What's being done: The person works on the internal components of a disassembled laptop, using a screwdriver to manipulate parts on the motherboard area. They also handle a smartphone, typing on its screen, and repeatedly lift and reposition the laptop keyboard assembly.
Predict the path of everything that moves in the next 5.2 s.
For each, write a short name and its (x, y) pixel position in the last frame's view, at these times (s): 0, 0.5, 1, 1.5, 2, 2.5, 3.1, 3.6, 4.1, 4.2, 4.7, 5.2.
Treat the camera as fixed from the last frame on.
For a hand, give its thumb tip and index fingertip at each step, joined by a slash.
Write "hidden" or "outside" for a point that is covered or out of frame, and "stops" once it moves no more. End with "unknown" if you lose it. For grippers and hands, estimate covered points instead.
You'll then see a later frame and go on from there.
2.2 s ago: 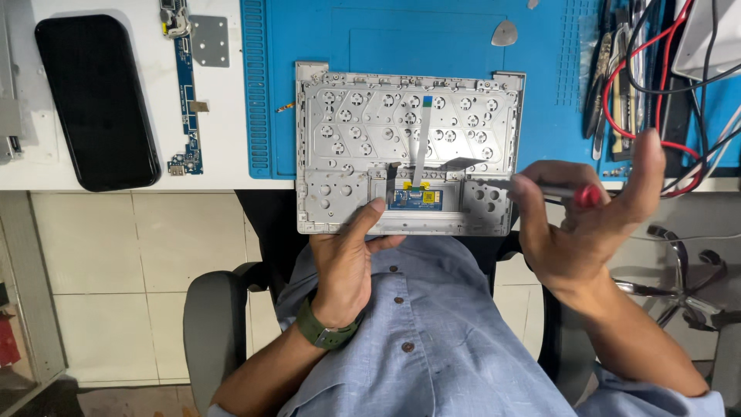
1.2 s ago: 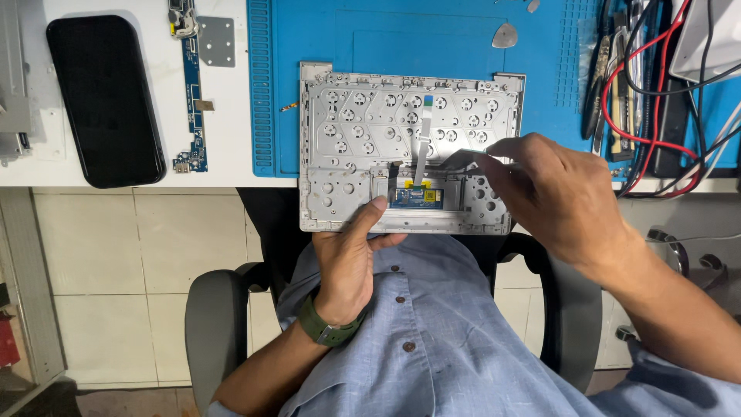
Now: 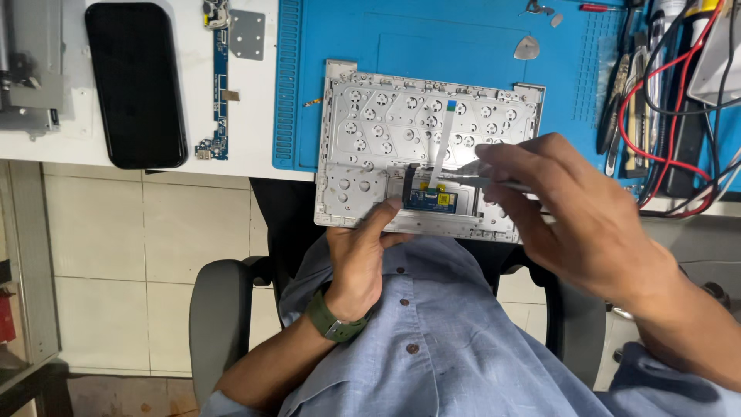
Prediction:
silver laptop keyboard assembly: (426, 155) (423, 156) (422, 160) (422, 160) (422, 167) (428, 165) (493, 267) (433, 244) (444, 248) (443, 248) (415, 247) (357, 135)
silver screwdriver with red cap: (492, 184) (429, 170) (409, 168) (501, 159) (590, 150) (571, 145) (583, 126) stops
left hand: (397, 210)/(379, 187) (397, 206)/(378, 183) (274, 204)/(244, 215) (180, 90)/(154, 54) (340, 220)/(330, 211) (345, 223)/(352, 194) (328, 214)/(344, 211) (306, 170)/(319, 159) (307, 181)/(320, 174) (309, 181)/(319, 176) (326, 163)/(326, 142) (271, 70)/outside
right hand: (487, 194)/(480, 157) (428, 181)/(410, 140) (452, 187)/(385, 147) (411, 189)/(375, 148) (603, 172)/(608, 152) (568, 186)/(578, 160) (602, 248)/(558, 196) (544, 188)/(559, 172) (575, 190)/(588, 186) (579, 189)/(589, 187) (561, 205)/(563, 200) (457, 306)/(464, 273)

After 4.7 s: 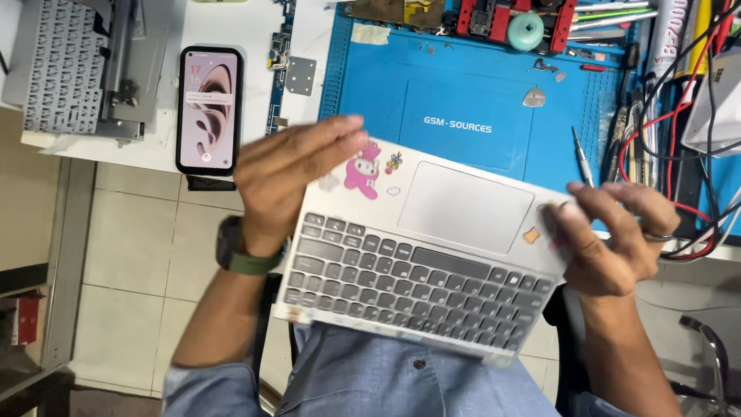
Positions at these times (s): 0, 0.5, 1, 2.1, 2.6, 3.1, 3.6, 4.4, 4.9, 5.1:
silver laptop keyboard assembly: (426, 247) (386, 141) (465, 147) (505, 95) (446, 116) (459, 137) (458, 131) (501, 122) (504, 121) (497, 126)
left hand: (358, 164)/(360, 145) (327, 87)/outside (354, 155)/(380, 95) (440, 234)/(469, 199) (415, 226)/(424, 206) (430, 255)/(441, 220) (427, 262)/(442, 227) (379, 234)/(392, 218) (374, 229)/(385, 201) (375, 222)/(380, 207)
right hand: (559, 220)/(560, 215) (460, 291)/(466, 260) (562, 299)/(551, 275) (613, 193)/(600, 191) (562, 188)/(544, 162) (530, 232)/(543, 218) (537, 232)/(528, 183) (569, 223)/(580, 167) (566, 229)/(579, 192) (562, 229)/(577, 173)

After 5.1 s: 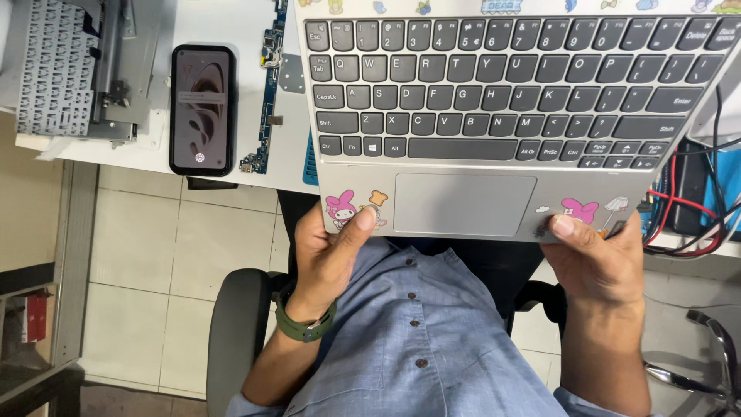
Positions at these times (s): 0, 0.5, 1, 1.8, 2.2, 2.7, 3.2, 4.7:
silver laptop keyboard assembly: (492, 122) (417, 204) (453, 160) (456, 152) stops
silver screwdriver with red cap: hidden (612, 190) (601, 167) (650, 149) (668, 182) (560, 162) (552, 155) (537, 143)
left hand: (368, 222)/(373, 207) (374, 302)/(447, 234) (393, 133)/(381, 104) (430, 166)/(441, 169) (449, 176)/(448, 155) (455, 190)/(461, 179) (497, 229)/(508, 208) (502, 233)/(500, 199)
right hand: (560, 227)/(575, 169) (460, 312)/(450, 286) (604, 184)/(617, 172) (659, 187)/(664, 169) (670, 202)/(685, 203) (571, 176)/(598, 148) (533, 167)/(560, 155) (515, 166)/(530, 140)

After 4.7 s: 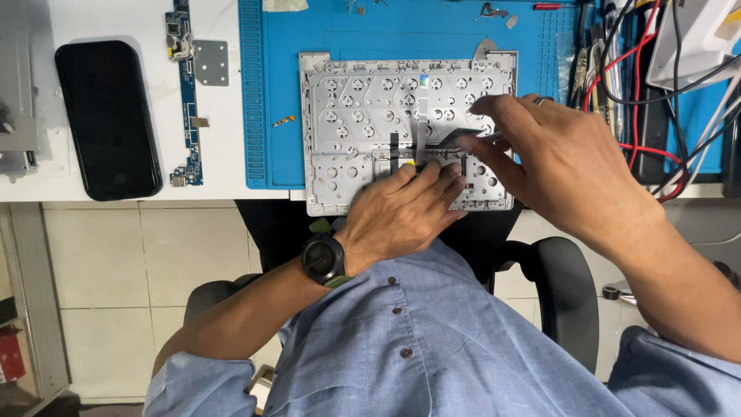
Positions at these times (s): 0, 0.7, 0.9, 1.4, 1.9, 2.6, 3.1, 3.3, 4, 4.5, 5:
silver screwdriver with red cap: (484, 139) (399, 149) (398, 150) (376, 152) (436, 154) (557, 157) (497, 244) (491, 244) (502, 149) (493, 145) (469, 146)
left hand: (466, 218)/(460, 182) (447, 213)/(451, 205) (447, 213)/(457, 196) (368, 179)/(373, 167) (384, 171)/(380, 163) (388, 167)/(382, 162) stops
right hand: (469, 150)/(482, 119) (401, 150)/(393, 126) (402, 146)/(394, 123) (388, 151)/(379, 127) (381, 153)/(382, 127) (519, 148)/(531, 126) (466, 220)/(458, 168) (463, 225)/(456, 166) (525, 142)/(525, 120) (498, 153)/(503, 105) (488, 146)/(469, 93)

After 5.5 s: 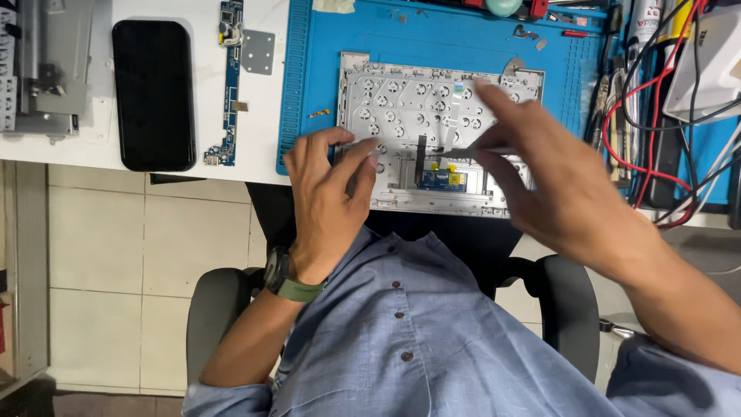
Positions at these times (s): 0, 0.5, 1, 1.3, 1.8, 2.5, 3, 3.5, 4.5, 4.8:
silver laptop keyboard assembly: (438, 138) (438, 138) (438, 138) (438, 138) (438, 138) (477, 162) (661, 31) (467, 17) (475, 56) (470, 60)
silver screwdriver with red cap: (475, 153) (428, 146) (424, 140) (417, 154) (575, 146) (573, 161) stops
left hand: (370, 164)/(379, 150) (357, 179)/(361, 159) (369, 193)/(349, 153) (368, 192)/(343, 144) (393, 209)/(356, 151) (431, 243)/(367, 135) (420, 191)/(435, 162) (286, 85)/(310, 94) (326, 73)/(348, 56) (318, 102)/(336, 77)
right hand: (489, 158)/(492, 91) (448, 152)/(422, 88) (426, 154)/(401, 101) (430, 150)/(403, 106) (574, 169)/(568, 165) (538, 209)/(555, 185) (519, 198)/(518, 176) (642, 148)/(635, 102) (578, 161)/(579, 149) (575, 166)/(577, 148)

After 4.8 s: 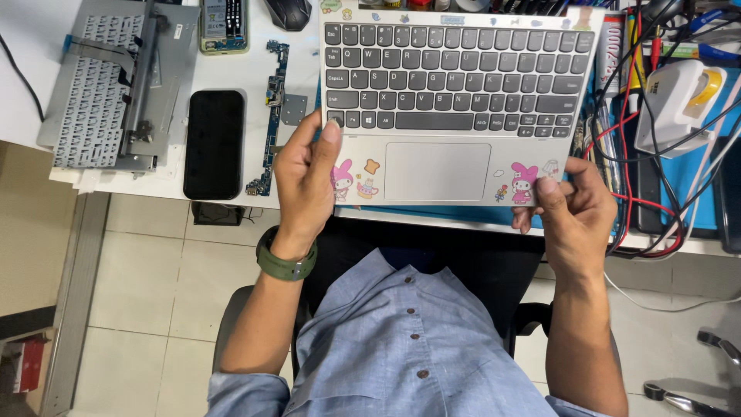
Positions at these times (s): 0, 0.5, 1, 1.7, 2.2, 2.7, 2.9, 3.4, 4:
silver laptop keyboard assembly: (452, 108) (408, 101) (400, 106) (457, 114) (472, 116) (527, 131) (449, 128) (434, 184) (436, 180)
left hand: (333, 134)/(348, 119) (281, 153)/(288, 120) (247, 149)/(255, 145) (240, 142)/(237, 123) (366, 165)/(357, 132) (444, 188)/(450, 152) (431, 190)/(467, 168) (328, 205)/(344, 201) (242, 153)/(216, 134)
right hand: (545, 186)/(549, 174) (503, 171)/(509, 159) (484, 162)/(489, 151) (528, 186)/(538, 174) (585, 193)/(580, 199) (569, 198)/(571, 257) (476, 243)/(486, 222) (431, 239)/(406, 229) (447, 253)/(447, 226)

